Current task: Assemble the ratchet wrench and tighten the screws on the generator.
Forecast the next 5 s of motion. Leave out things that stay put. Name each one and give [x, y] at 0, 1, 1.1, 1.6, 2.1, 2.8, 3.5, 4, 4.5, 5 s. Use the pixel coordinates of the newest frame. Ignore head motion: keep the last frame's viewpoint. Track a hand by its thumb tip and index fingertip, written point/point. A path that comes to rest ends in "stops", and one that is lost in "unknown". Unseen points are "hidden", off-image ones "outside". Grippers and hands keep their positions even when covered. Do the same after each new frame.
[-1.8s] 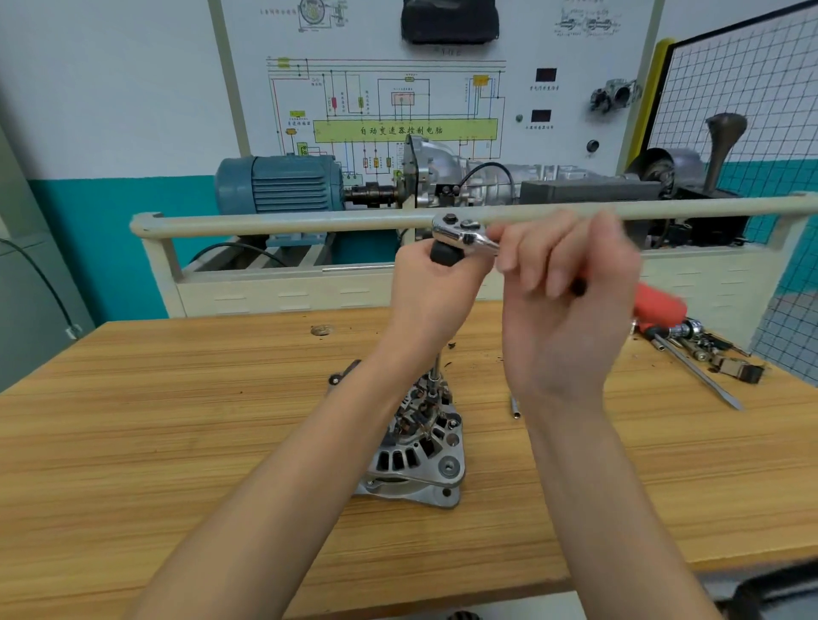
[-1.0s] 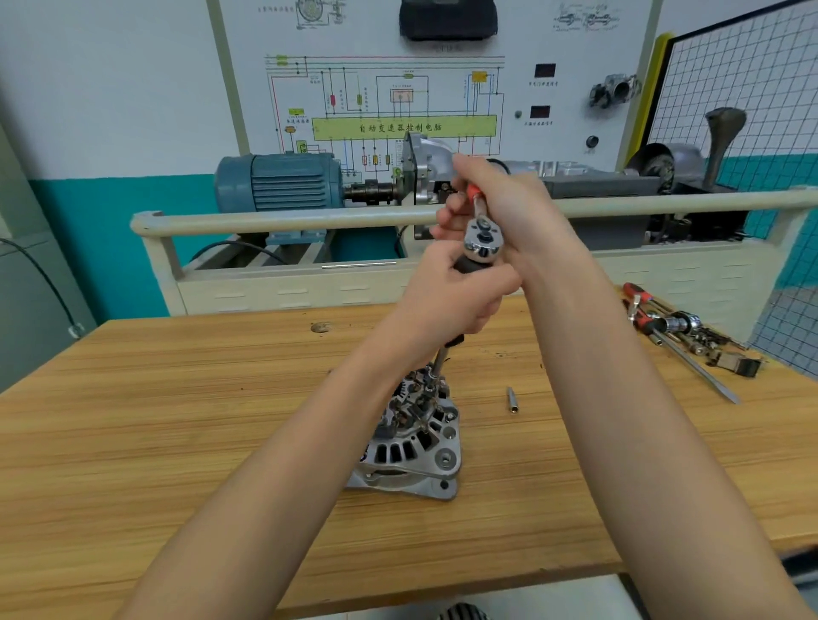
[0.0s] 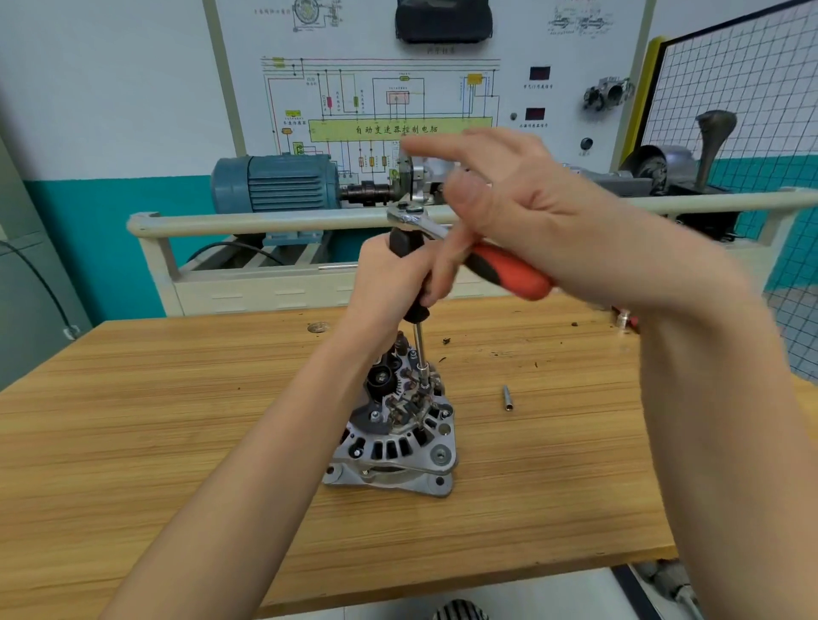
red-handled ratchet wrench with black extension driver: [431, 230] [462, 263] [434, 226] [462, 249] [429, 225] [439, 221] [448, 230] [459, 227] [458, 230] [465, 232]
left hand: [453, 232]/[443, 270] [438, 250]/[446, 248] [448, 267]/[441, 264] [499, 270]/[487, 277] [461, 252]/[468, 253] [491, 271]/[461, 279] [448, 254]/[434, 258] [487, 282]/[454, 285] [474, 278]/[448, 285] [462, 259]/[440, 267]
right hand: [437, 181]/[423, 291] [382, 237]/[414, 257] [426, 254]/[443, 272] [368, 225]/[365, 223] [448, 236]/[439, 268] [406, 152]/[396, 203] [567, 189]/[551, 257] [504, 163]/[536, 193] [536, 164]/[562, 194] [596, 181]/[598, 234]

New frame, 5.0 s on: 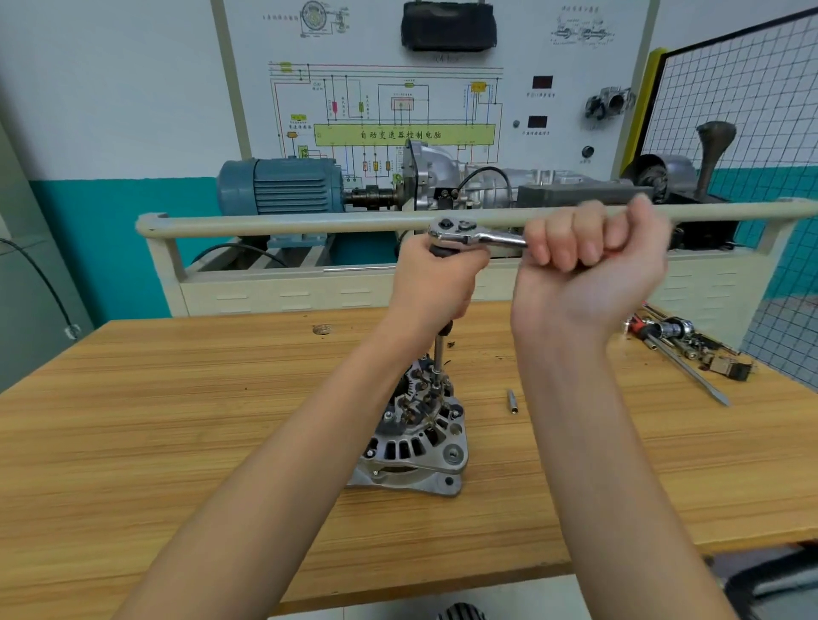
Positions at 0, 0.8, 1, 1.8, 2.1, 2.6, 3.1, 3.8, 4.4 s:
red-handled ratchet wrench with black extension driver: [481, 236] [481, 239] [477, 239] [468, 239] [492, 231] [470, 235] [469, 227] [478, 253] [500, 228]
left hand: [474, 263]/[455, 270] [472, 264]/[457, 273] [466, 255]/[456, 270] [469, 258]/[457, 270] [488, 265]/[470, 272] [483, 263]/[453, 274] [495, 274]/[474, 284] [469, 274]/[458, 281] [510, 276]/[476, 281]
right hand: [610, 189]/[613, 240] [613, 196]/[607, 251] [615, 199]/[603, 262] [524, 247]/[515, 298] [604, 181]/[608, 234] [573, 182]/[581, 237] [558, 170]/[573, 210] [569, 245]/[582, 297] [580, 185]/[594, 222]

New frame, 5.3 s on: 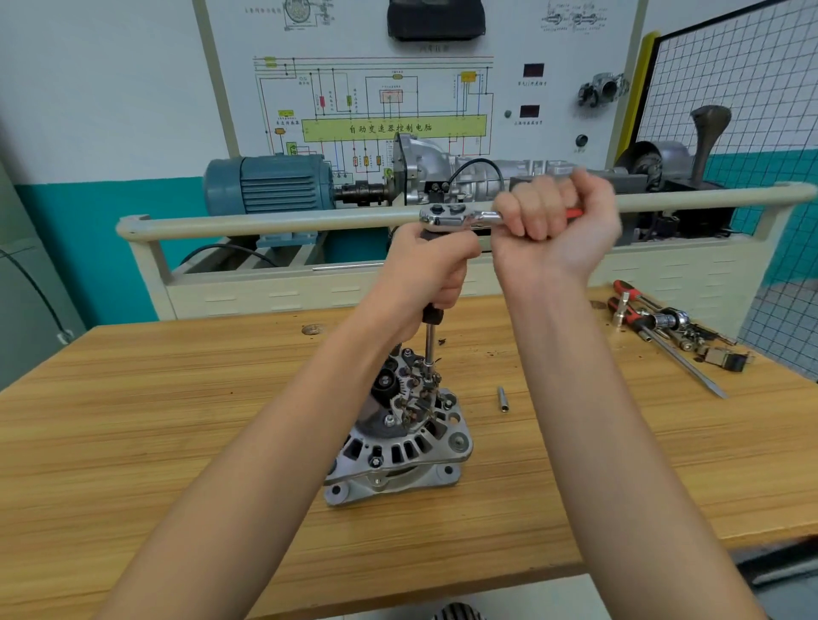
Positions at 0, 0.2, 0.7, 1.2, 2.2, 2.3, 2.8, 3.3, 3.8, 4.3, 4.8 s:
red-handled ratchet wrench with black extension driver: [469, 219] [478, 236] [476, 230] [473, 226] [484, 233] [480, 225] [477, 230] [465, 230] [472, 232] [465, 222] [467, 222]
left hand: [472, 255]/[445, 258] [469, 254]/[454, 262] [510, 286]/[461, 298] [488, 273]/[465, 277] [507, 291]/[474, 293] [485, 266]/[460, 269] [511, 289]/[479, 295] [472, 268]/[454, 270] [460, 258]/[452, 260] [495, 275]/[462, 274] [492, 274]/[468, 281]
right hand: [551, 171]/[569, 210] [561, 226]/[574, 268] [521, 172]/[553, 209] [570, 171]/[585, 218] [537, 172]/[566, 212] [574, 182]/[590, 225] [527, 172]/[559, 206] [576, 177]/[582, 229] [586, 191]/[594, 231] [520, 166]/[550, 203] [540, 165]/[571, 202]

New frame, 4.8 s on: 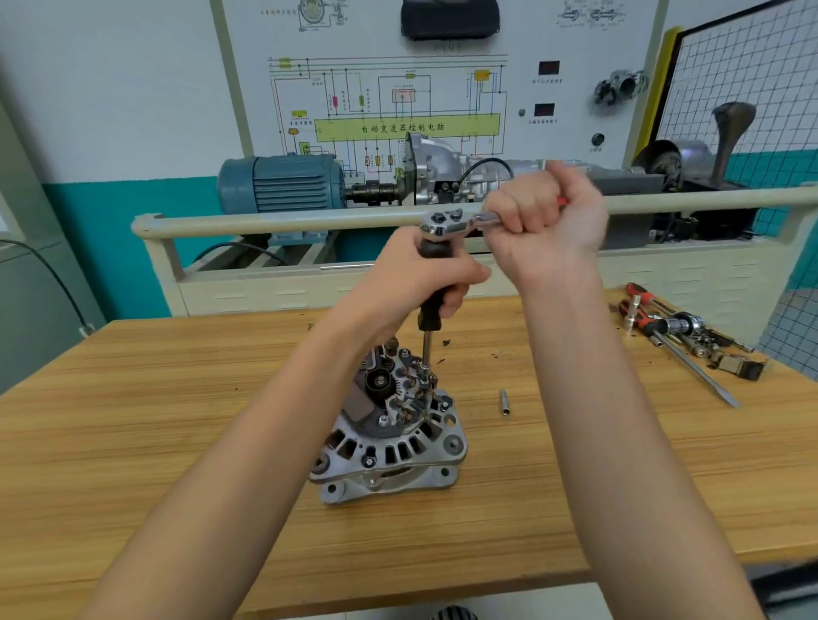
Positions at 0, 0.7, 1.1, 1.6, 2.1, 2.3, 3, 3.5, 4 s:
red-handled ratchet wrench with black extension driver: [460, 222] [448, 222] [470, 233] [457, 227] [452, 228] [455, 218] [469, 236] [458, 229] [459, 232]
left hand: [486, 276]/[459, 282] [485, 275]/[461, 285] [460, 257]/[448, 259] [492, 275]/[453, 275] [490, 288]/[458, 295] [481, 265]/[445, 264] [498, 298]/[462, 299] [494, 286]/[465, 296] [454, 257]/[441, 264]
right hand: [537, 165]/[566, 202] [522, 160]/[551, 193] [579, 200]/[585, 246] [514, 164]/[544, 200] [508, 162]/[544, 199] [519, 162]/[544, 197] [515, 160]/[550, 199] [530, 167]/[558, 209] [554, 193]/[562, 253]

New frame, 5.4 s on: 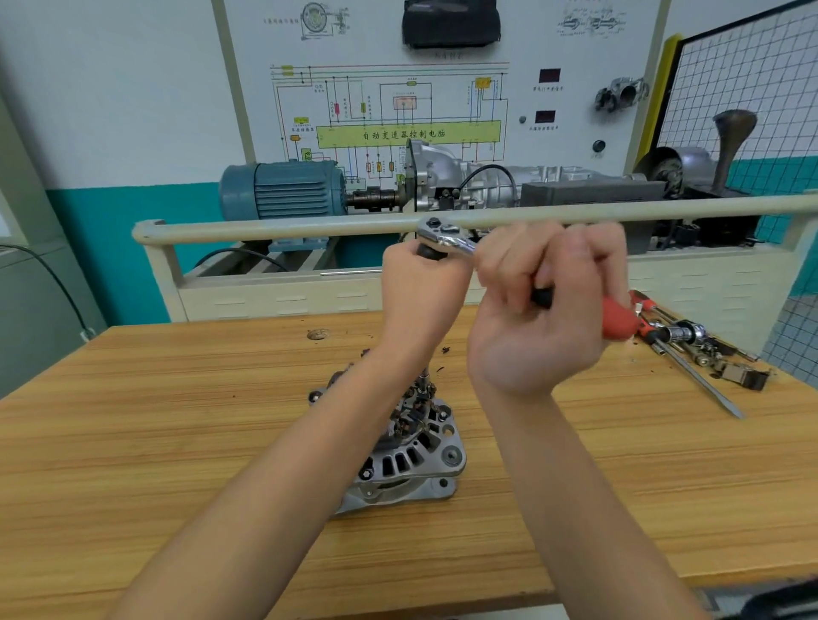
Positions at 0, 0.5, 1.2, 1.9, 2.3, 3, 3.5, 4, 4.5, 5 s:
red-handled ratchet wrench with black extension driver: [460, 244] [465, 232] [472, 238] [479, 234] [475, 246] [494, 256] [478, 243] [462, 228] [432, 203] [399, 270]
left hand: [457, 266]/[442, 276] [466, 265]/[446, 270] [484, 274]/[451, 283] [499, 284]/[465, 284] [471, 265]/[455, 274] [482, 268]/[465, 291] [500, 291]/[473, 293] [457, 242]/[442, 257] [414, 215]/[399, 229] [378, 252]/[363, 283]
right hand: [546, 220]/[561, 262] [565, 186]/[572, 229] [569, 193]/[577, 242] [531, 183]/[558, 220] [594, 201]/[590, 256] [627, 228]/[616, 288] [535, 183]/[563, 225] [573, 181]/[572, 231] [459, 247]/[462, 202] [412, 388]/[416, 384]

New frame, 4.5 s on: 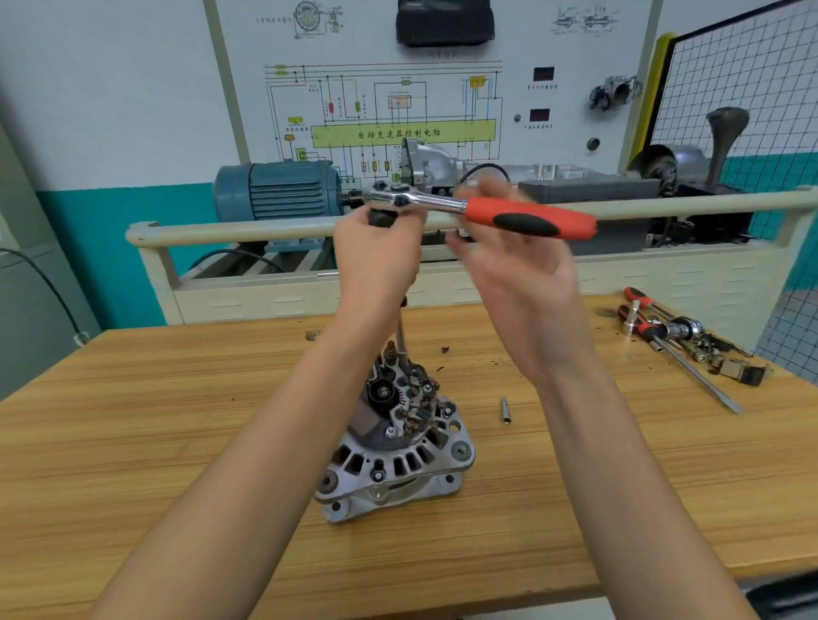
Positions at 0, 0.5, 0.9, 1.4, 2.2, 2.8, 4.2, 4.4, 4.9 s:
red-handled ratchet wrench with black extension driver: [435, 203] [400, 271] [406, 286] [410, 282] [465, 208] [460, 233] [419, 205] [421, 216] [462, 279]
small metal screw: [429, 389] [424, 394] [425, 392] [425, 393] [426, 390] [426, 391] [453, 365] [506, 376] [520, 409]
left hand: [415, 216]/[402, 230] [378, 253]/[364, 285] [383, 272]/[369, 301] [389, 272]/[371, 298] [447, 216]/[433, 233] [445, 233]/[421, 254] [403, 213]/[386, 231] [406, 212]/[398, 227] [444, 283]/[435, 291]
right hand: [464, 248]/[465, 203] [415, 389]/[419, 386] [422, 380]/[418, 381] [420, 386]/[426, 384] [454, 295]/[469, 247] [408, 394]/[418, 380] [454, 353]/[456, 361] [513, 365]/[512, 376] [526, 406]/[522, 407]

